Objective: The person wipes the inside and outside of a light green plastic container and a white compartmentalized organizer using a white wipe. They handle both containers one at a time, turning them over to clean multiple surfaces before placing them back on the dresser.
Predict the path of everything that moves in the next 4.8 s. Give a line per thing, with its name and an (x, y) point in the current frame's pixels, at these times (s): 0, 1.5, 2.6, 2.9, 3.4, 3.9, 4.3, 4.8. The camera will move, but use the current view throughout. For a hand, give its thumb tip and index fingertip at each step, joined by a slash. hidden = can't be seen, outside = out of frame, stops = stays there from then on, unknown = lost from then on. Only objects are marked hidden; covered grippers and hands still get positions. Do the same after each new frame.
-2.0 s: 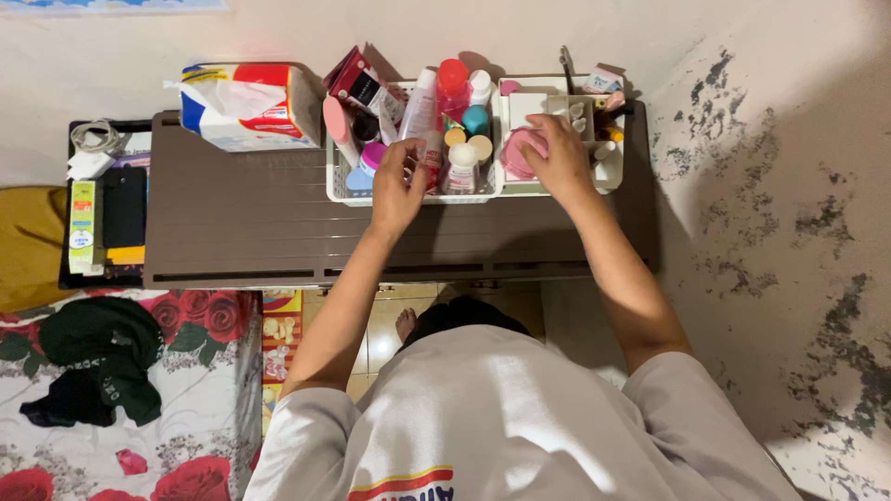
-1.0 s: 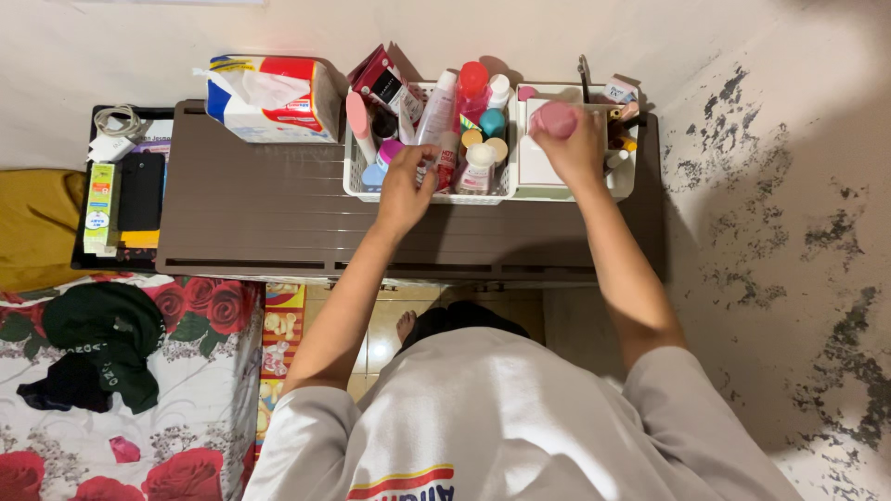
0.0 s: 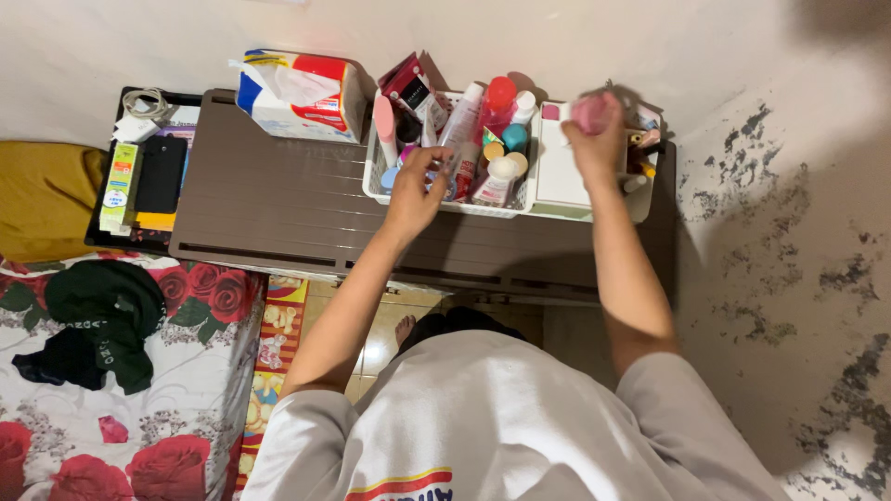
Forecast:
round pink compact: (592, 113) (306, 189) (320, 165) stops
small white square case: hidden (263, 185) (280, 169) stops
dark red lip gloss tube: hidden hidden hidden hidden hidden (663, 152) (699, 135) (492, 165)
yellow tube with white cap: (645, 171) (645, 171) hidden hidden hidden hidden (657, 171) (485, 185)
left hand: (445, 171)/(448, 152) (248, 183)/(232, 172) (298, 120)/(266, 97) (456, 124)/(438, 79) (575, 169)/(588, 136) (584, 180)/(599, 150) (622, 191)/(632, 140) (472, 184)/(469, 149)
right hand: (562, 126)/(605, 94) (301, 206)/(298, 161) (381, 157)/(362, 136) (622, 147)/(635, 123) (652, 162)/(660, 146) (661, 165)/(657, 151) (708, 147)/(706, 126) (491, 176)/(484, 153)

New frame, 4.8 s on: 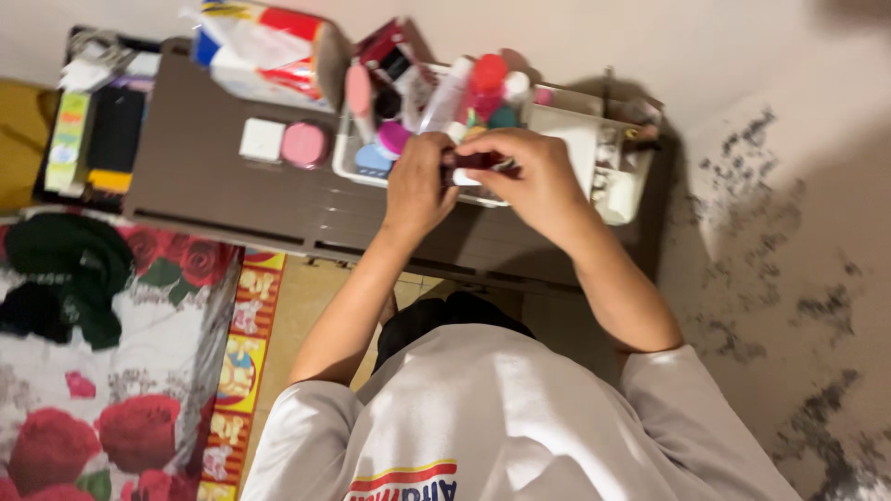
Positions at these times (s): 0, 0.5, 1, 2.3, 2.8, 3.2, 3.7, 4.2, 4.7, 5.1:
dark red lip gloss tube: (473, 160) (300, 161) hidden (309, 144) (331, 138) hidden hidden hidden hidden hidden
yellow tube with white cap: (471, 175) (304, 169) (318, 158) (312, 144) (326, 137) (424, 125) (441, 117) (441, 119) (417, 125) (417, 125)
pair of small white-capped bottles: (600, 186) (600, 186) (600, 186) (600, 186) (600, 186) (596, 181) (591, 174) (598, 171) (558, 124) (426, 145)
left hand: (453, 177)/(450, 140) (327, 188)/(312, 184) (338, 178)/(316, 166) (321, 166)/(300, 159) (339, 172)/(322, 151) (438, 144)/(413, 132) (445, 132)/(423, 123) (442, 147)/(422, 125) (443, 152)/(408, 95) (416, 160)/(411, 125)
right hand: (469, 173)/(462, 148) (337, 186)/(330, 157) (372, 201)/(366, 176) (405, 214)/(399, 192) (426, 192)/(420, 176) (515, 145)/(513, 136) (576, 180)/(588, 157) (586, 170)/(595, 161) (538, 121)/(548, 106) (419, 145)/(414, 128)

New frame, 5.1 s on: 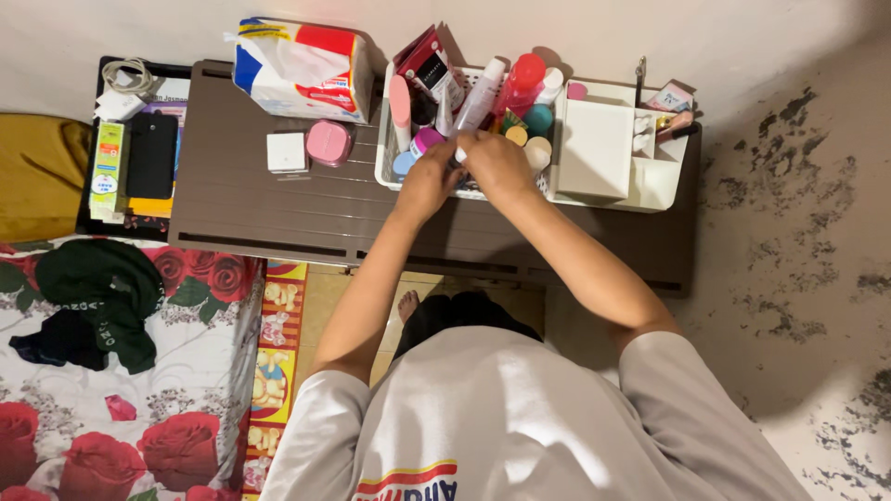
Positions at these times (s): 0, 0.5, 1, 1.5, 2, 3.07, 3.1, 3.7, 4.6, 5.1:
dark red lip gloss tube: hidden hidden hidden (464, 129) (477, 122) (486, 121) (486, 120) hidden hidden hidden
peach and black makeup sticks: (675, 127) (675, 127) (675, 127) (675, 127) (661, 119) (673, 116) (676, 113) (523, 112) (469, 123) (468, 121)
left hand: (461, 172)/(456, 137) (443, 155)/(426, 119) (437, 147)/(426, 115) (447, 149)/(430, 123) (470, 128)/(457, 106) (480, 140)/(477, 117) (479, 140)/(476, 116) (490, 148)/(485, 96) (435, 166)/(433, 126) (437, 163)/(427, 123)
right hand: (468, 157)/(462, 141) (456, 156)/(447, 120) (455, 172)/(439, 132) (526, 152)/(520, 129) (650, 139)/(659, 108) (671, 124)/(672, 111) (676, 121)/(676, 108) (522, 125)/(521, 101) (442, 144)/(445, 133) (444, 145)/(440, 121)

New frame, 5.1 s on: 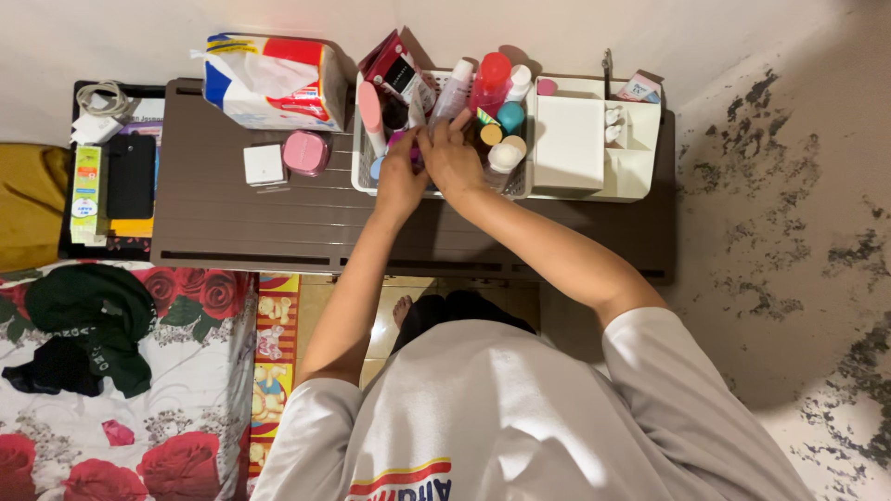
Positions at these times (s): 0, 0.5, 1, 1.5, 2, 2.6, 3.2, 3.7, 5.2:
peach and black makeup sticks: (458, 124) (452, 130) (453, 126) (454, 128) (456, 127) (460, 134) (464, 143) stops
dark dropper bottle with white cap: (613, 116) (611, 112) (609, 108) (626, 109) (602, 54) (408, 139) (389, 167) (379, 174) (377, 179)
pink dropper bottle with white cap: (613, 134) (615, 133) (618, 133) (620, 132) (600, 89) (431, 162) (412, 175) (405, 183) hidden
left hand: (429, 167)/(417, 128) (444, 151)/(427, 113) (447, 154)/(434, 119) (447, 156)/(435, 121) (452, 147)/(444, 114) (415, 157)/(404, 119) (398, 181)/(384, 154) (390, 188)/(373, 164) (436, 161)/(430, 131)
right hand: (435, 149)/(430, 125) (605, 101)/(613, 80) (605, 113)/(612, 108) (641, 106)/(643, 101) (624, 58)/(631, 44) (419, 139)/(418, 120) (408, 168)/(409, 156) (400, 183)/(400, 170) (630, 101)/(643, 90)

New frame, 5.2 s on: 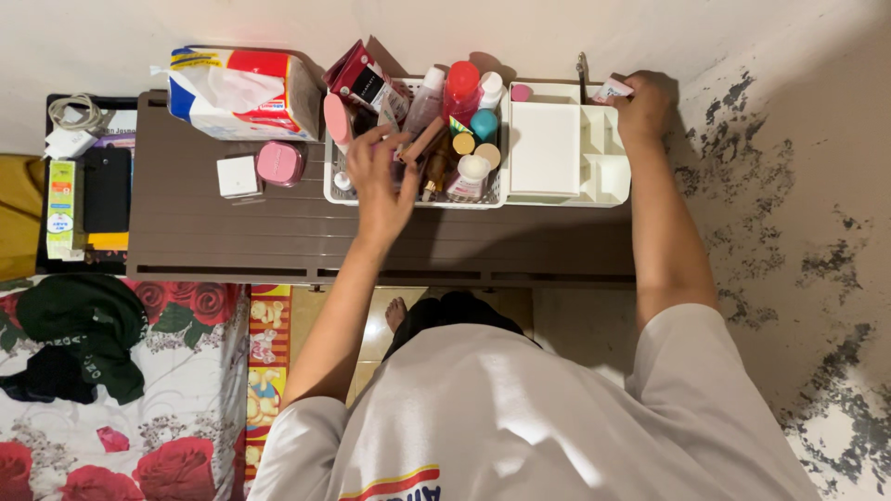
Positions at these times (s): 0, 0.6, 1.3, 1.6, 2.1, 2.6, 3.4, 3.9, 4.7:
pink and white cream tube: (611, 92) (621, 81) (453, 113) (440, 115) (437, 111) (430, 110) (431, 112) (427, 118) (421, 127)
thin dark metal grooming tool: (582, 77) (582, 77) (582, 77) (582, 77) (582, 77) (582, 77) (587, 83) (527, 53) hidden
left hand: (410, 166)/(403, 136) (413, 160)/(411, 137) (452, 150)/(437, 96) (444, 151)/(429, 104) (439, 146)/(423, 102) (445, 131)/(410, 85) (440, 126)/(415, 102) (460, 111)/(454, 78) (391, 127)/(392, 125)
right hand: (610, 98)/(623, 87) (634, 69)/(637, 65) (464, 109)/(462, 95) (446, 118)/(444, 105) (440, 131)/(440, 97) (443, 135)/(439, 96) (583, 84)/(589, 77) (528, 39)/(536, 31) (532, 96)/(538, 92)

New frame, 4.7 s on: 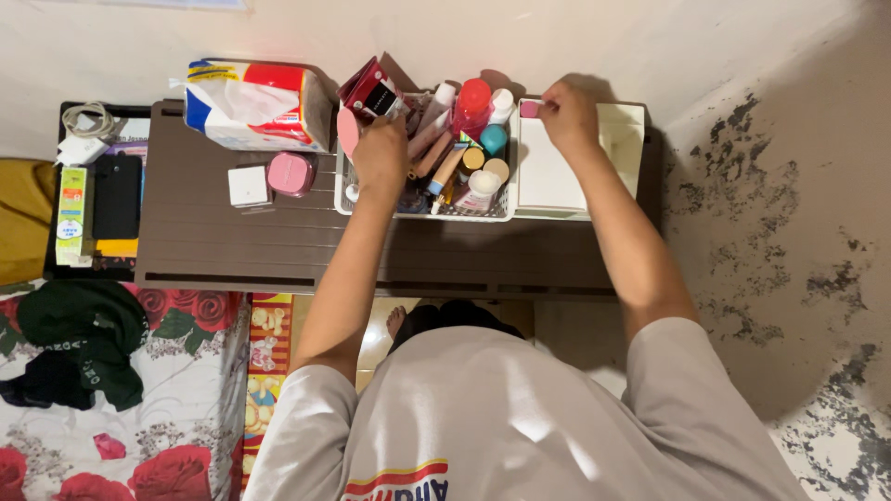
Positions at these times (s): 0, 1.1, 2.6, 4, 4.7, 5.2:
small pink rectangular bottle: (529, 109) (539, 105) (537, 111) (455, 130) (454, 140) (458, 149)
left hand: (399, 130)/(400, 128) (406, 152)/(407, 139) (405, 147)/(406, 142) (455, 147)/(437, 133) (454, 151)/(440, 126) (458, 168)/(445, 137)
right hand: (539, 103)/(546, 99) (539, 105)/(559, 92) (538, 105)/(553, 96) (467, 132)/(466, 112) (566, 178)/(564, 173) (552, 209)/(549, 207)

